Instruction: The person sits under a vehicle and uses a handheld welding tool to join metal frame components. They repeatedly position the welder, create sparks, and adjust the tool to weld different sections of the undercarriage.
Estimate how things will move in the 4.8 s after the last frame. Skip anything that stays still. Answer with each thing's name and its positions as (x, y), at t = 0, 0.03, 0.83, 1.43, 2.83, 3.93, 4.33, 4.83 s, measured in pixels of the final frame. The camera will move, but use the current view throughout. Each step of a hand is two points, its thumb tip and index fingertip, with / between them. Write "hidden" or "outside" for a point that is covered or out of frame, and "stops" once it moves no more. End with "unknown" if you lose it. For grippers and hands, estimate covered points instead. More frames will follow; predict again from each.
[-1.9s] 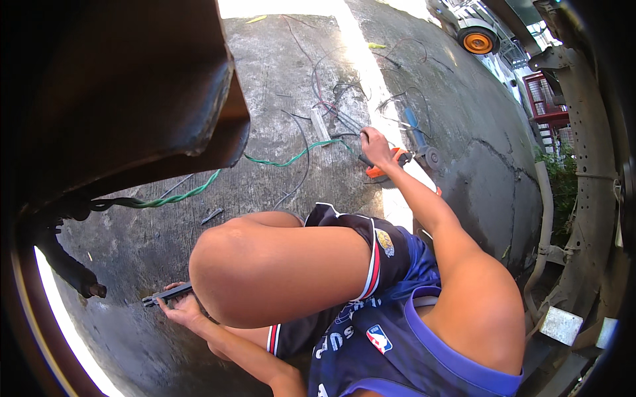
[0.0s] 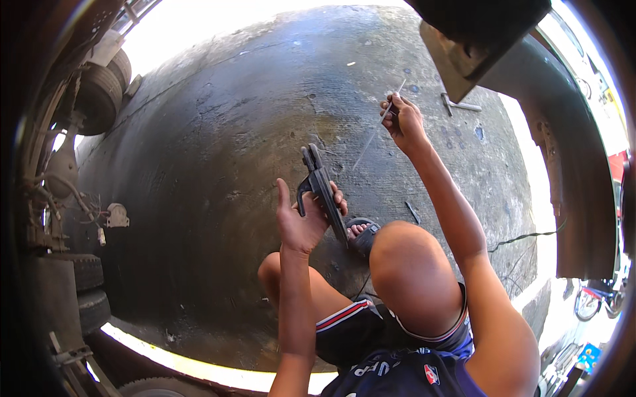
black welding electrode holder: (321, 189) (318, 191) (307, 222) (309, 222) (261, 181) (266, 185) (280, 182) (280, 191)
thin gray welding rod: (380, 124) (373, 124) (285, 139) (279, 148) (233, 199) (212, 226) (218, 222) (220, 221)
left hand: (273, 179)/(333, 183) (269, 183)/(331, 187) (325, 233)/(328, 231) (327, 234)/(330, 232) (210, 223)/(229, 210) (204, 227)/(212, 214) (204, 231)/(213, 218) (208, 226)/(217, 217)
right hand: (399, 97)/(391, 102) (388, 91)/(381, 96) (263, 95)/(262, 107) (253, 117)/(258, 129) (267, 207)/(270, 183) (286, 202)/(275, 173) (299, 194)/(284, 176) (293, 195)/(276, 182)

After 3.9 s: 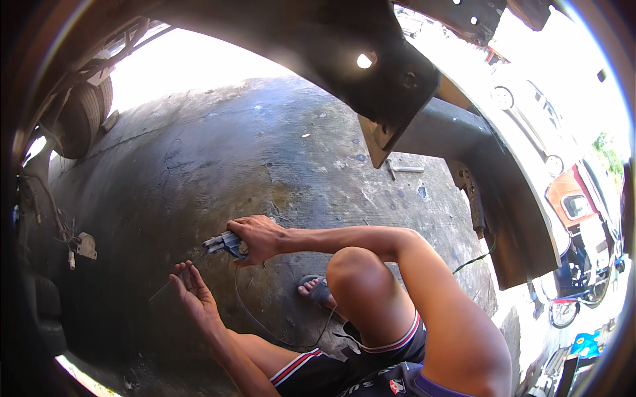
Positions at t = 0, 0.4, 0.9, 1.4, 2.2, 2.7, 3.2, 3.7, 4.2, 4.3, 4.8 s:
black welding electrode holder: (228, 243) (240, 242) (241, 249) (243, 247) (233, 247) (233, 247) (238, 252) (198, 256) (86, 243) (87, 252) hidden
thin gray welding rod: (177, 276) (182, 274) (184, 273) (183, 273) (173, 286) (174, 284) (170, 282) (141, 308) hidden hidden hidden
left hand: (170, 276)/(177, 266) (170, 279)/(178, 269) (174, 275)/(182, 268) (171, 278)/(179, 270) (163, 291)/(171, 281) (165, 287)/(173, 279) (175, 280)/(174, 275) (148, 311)/(148, 298) (117, 385)/(103, 375) unknown
right hand: (245, 260)/(236, 234) (257, 253)/(244, 236) (251, 253)/(237, 240) (253, 251)/(239, 239) (248, 254)/(237, 239) (250, 256)/(238, 239) (258, 278)/(240, 252) (218, 275)/(197, 252) (123, 312)/(80, 232) (124, 306)/(81, 228) unknown

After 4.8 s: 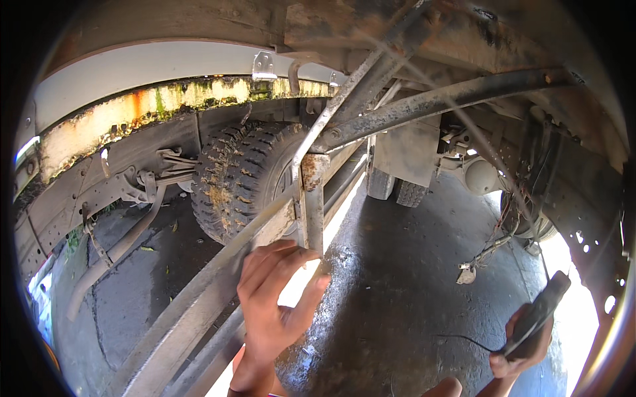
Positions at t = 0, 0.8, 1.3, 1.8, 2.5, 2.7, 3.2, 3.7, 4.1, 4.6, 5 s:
black welding electrode holder: (534, 317) (525, 166) (532, 166) (545, 290) (416, 381) (406, 385) (399, 392) (410, 395) (407, 391) (422, 386) (487, 347)
thin gray welding rod: (481, 139) (418, 22) (430, 33) (469, 96) (345, 263) (324, 272) (329, 312) (366, 318) (361, 312) (361, 293) (464, 234)
left hand: (327, 275)/(309, 255) (306, 288)/(273, 265) (308, 302)/(280, 276) (308, 300)/(282, 282) (365, 338)/(387, 304) (345, 320)/(369, 288) (327, 311)/(344, 307) (350, 294)/(371, 292) (347, 293)/(367, 290) (373, 304)/(378, 300) (340, 302)/(327, 272)
right hand: (489, 347)/(532, 299) (485, 219)/(545, 161) (509, 209)/(555, 144) (496, 344)/(556, 271) outside/(427, 365) outside/(418, 368) outside/(417, 376) outside/(431, 369) outside/(430, 370) outside/(432, 365) (419, 378)/(490, 323)

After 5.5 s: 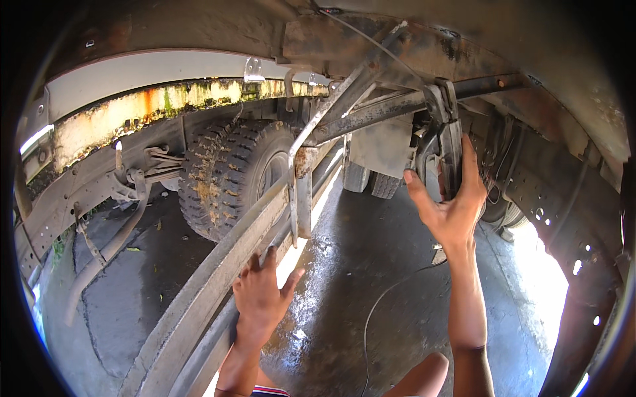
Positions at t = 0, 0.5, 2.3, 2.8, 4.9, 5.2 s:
black welding electrode holder: (445, 141) (451, 131) (452, 158) (458, 141) (465, 165) (467, 166)
thin gray welding rod: (380, 46) (382, 42) (378, 65) (384, 47) (390, 65) (395, 63)
right hand: (409, 175)/(460, 132) (422, 165)/(467, 125) (423, 193)/(471, 141) (430, 176)/(477, 130) (433, 195)/(479, 148) (432, 203)/(482, 156)

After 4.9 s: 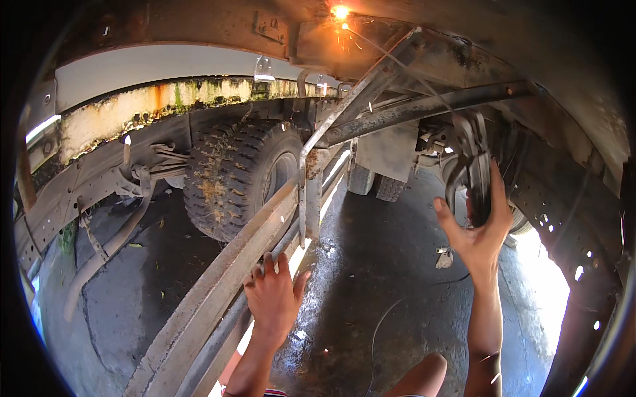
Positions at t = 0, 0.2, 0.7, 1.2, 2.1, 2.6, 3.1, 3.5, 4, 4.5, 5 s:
black welding electrode holder: (474, 167) (476, 169) (477, 146) (490, 181) (541, 262) (549, 228) (549, 226) (548, 225) (542, 260) (542, 231) (543, 227)
thin gray welding rod: (404, 66) (408, 65) (416, 54) (433, 73) (562, 167) (563, 146) (561, 148) (561, 157) (568, 173) (558, 147) (558, 144)
left hand: (305, 275)/(279, 260) (303, 270)/(279, 259) (302, 269)/(279, 258) (300, 271)/(276, 255) (289, 270)/(268, 252) (289, 269)/(267, 253) (289, 270)/(267, 253) (289, 271)/(267, 254) (304, 269)/(273, 256) stops
right hand: (442, 196)/(488, 151) (441, 203)/(490, 159) (440, 177)/(487, 139) (450, 209)/(496, 173) (515, 256)/(539, 254) (520, 226)/(552, 229) (518, 224)/(551, 225) (518, 224)/(548, 222) (516, 251)/(544, 251) (515, 228)/(547, 229) (516, 224)/(548, 227)

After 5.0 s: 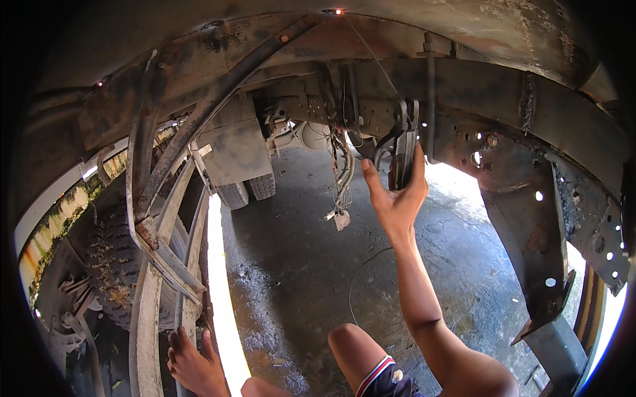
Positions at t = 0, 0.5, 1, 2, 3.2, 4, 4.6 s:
black welding electrode holder: (402, 146) (395, 143) (395, 142) (406, 164) (391, 143) (391, 140) (397, 149)
thin gray welding rod: (374, 56) (369, 57) (371, 60) (387, 66) (362, 58) (368, 69) (368, 59)
right hand: (365, 164)/(409, 142) (359, 163)/(404, 140) (357, 163)/(401, 138) (370, 172)/(401, 156) (354, 161)/(394, 136) (354, 162)/(393, 135) (360, 167)/(396, 145)

